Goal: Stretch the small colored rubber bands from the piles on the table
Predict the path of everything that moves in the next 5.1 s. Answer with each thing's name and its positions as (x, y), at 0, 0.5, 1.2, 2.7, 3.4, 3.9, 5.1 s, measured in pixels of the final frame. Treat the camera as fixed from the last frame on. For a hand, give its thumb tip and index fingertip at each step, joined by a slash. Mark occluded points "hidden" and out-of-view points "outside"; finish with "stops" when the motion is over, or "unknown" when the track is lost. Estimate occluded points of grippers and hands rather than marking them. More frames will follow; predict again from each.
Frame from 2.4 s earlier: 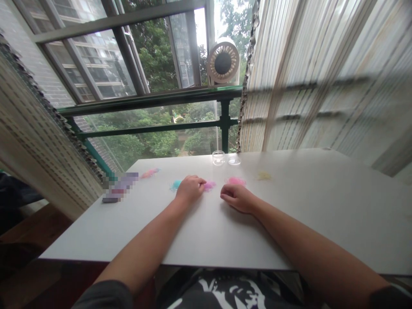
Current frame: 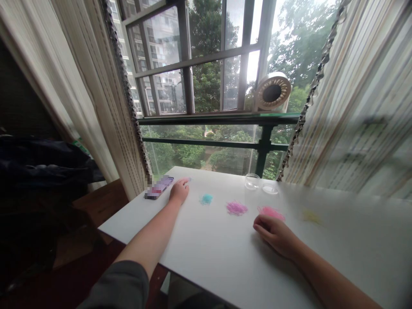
small yellow rubber band: hidden (192, 183) (262, 203) (262, 211) (308, 208) (310, 214) hidden
left hand: (187, 186)/(188, 181) (192, 186)/(192, 184) (259, 206)/(262, 203) (255, 212)/(254, 207) (241, 200)/(239, 195) (239, 198)/(236, 194) (191, 195)/(188, 190)
right hand: (255, 227)/(258, 233) (255, 227)/(257, 232) (264, 212)/(262, 206) (263, 213)/(262, 216) (311, 209)/(308, 211) (314, 214)/(312, 215) (261, 228)/(269, 236)

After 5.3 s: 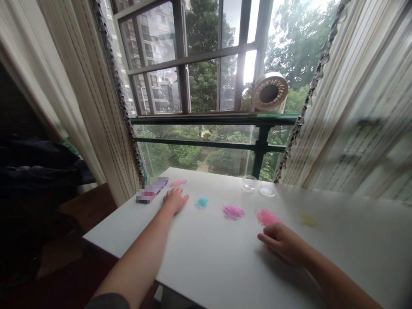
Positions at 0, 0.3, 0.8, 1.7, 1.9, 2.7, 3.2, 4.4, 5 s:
small yellow rubber band: hidden hidden hidden hidden hidden hidden (187, 191) (261, 226) (260, 226)
left hand: (187, 196)/(183, 190) (190, 192)/(184, 186) (188, 190)/(183, 186) (177, 190)/(179, 184) (178, 190)/(179, 185) (182, 193)/(182, 193) (186, 194)/(186, 193) (258, 230)/(261, 222) (257, 229)/(258, 219)
right hand: (259, 235)/(275, 246) (258, 237)/(275, 247) (258, 235)/(274, 244) (258, 235)/(275, 245) (258, 236)/(275, 246) (257, 236)/(271, 247) (258, 236)/(270, 246) (261, 231)/(262, 230) (262, 229)/(265, 231)

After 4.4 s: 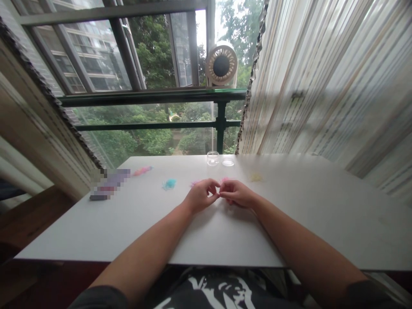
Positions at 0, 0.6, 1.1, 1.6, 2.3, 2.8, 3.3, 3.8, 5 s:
small yellow rubber band: (220, 192) (219, 192) (219, 192) (219, 192) (219, 191) (220, 189) (253, 172) (259, 174) hidden
left hand: (218, 196)/(220, 189) (217, 195)/(218, 187) (216, 195)/(218, 187) (216, 196)/(216, 193) (217, 194)/(217, 192) (217, 192)/(217, 189) (217, 191)/(216, 189) (214, 189)/(214, 187) (139, 181)/(143, 178)
right hand: (219, 196)/(221, 195) (220, 194)/(223, 195) (220, 194)/(223, 195) (220, 193)/(222, 194) (221, 194)/(222, 195) (222, 191)/(222, 193) (255, 172)/(252, 173) (264, 175)/(259, 174) (221, 186)/(226, 196)

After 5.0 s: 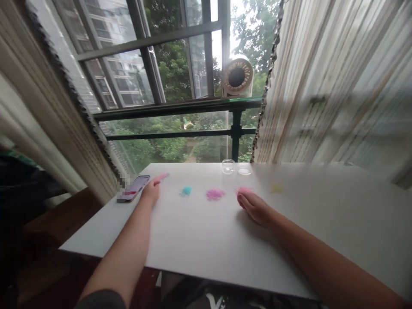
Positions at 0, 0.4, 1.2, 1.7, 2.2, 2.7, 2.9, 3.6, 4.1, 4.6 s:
small blue rubber band: hidden hidden hidden (205, 185) (225, 192) (224, 194) (224, 195) (223, 195) (222, 194) (187, 185)
left hand: (158, 186)/(161, 183) (157, 187)/(157, 182) (164, 185)/(165, 181) (202, 188)/(204, 185) (224, 193)/(227, 191) (222, 197)/(226, 194) (221, 196)/(225, 194) (222, 197)/(221, 189) (222, 197)/(222, 193) (187, 186)/(188, 184)
right hand: (238, 196)/(243, 207) (233, 206)/(241, 211) (233, 209)/(240, 213) (225, 219)/(225, 214) (222, 194)/(223, 197) (224, 196)/(226, 198) (225, 196)/(227, 198) (228, 197)/(229, 199) (227, 200)/(228, 201) (225, 206)/(225, 207)

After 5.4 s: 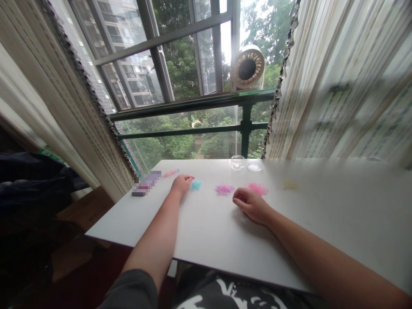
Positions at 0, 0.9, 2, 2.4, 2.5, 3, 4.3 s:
small blue rubber band: hidden hidden hidden (177, 172) (178, 172) (211, 177) (235, 190)
left hand: (190, 178)/(193, 178) (187, 177)/(182, 173) (175, 174)/(176, 173) (174, 172)/(177, 172) (175, 172)/(178, 172) (210, 178)/(208, 177) (235, 190)/(234, 189)
right hand: (235, 201)/(236, 203) (233, 202)/(235, 204) (234, 201)/(235, 204) (234, 201)/(235, 204) (234, 201)/(235, 204) (234, 201)/(234, 198) (238, 192)/(239, 194)

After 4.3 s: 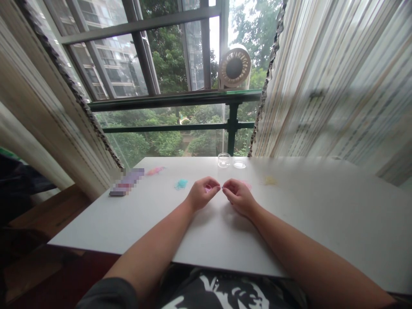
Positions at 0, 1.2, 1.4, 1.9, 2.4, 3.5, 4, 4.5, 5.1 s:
small blue rubber band: (221, 188) (221, 189) (222, 190) (221, 190) (216, 185) (186, 170) (181, 178) (181, 181) hidden
left hand: (220, 188)/(220, 187) (221, 192)/(222, 191) (221, 191)/(221, 191) (220, 191)/(221, 191) (216, 187)/(216, 187) (185, 172)/(186, 172) (179, 179)/(181, 179) (179, 182)/(181, 181) (152, 174)/(154, 169)

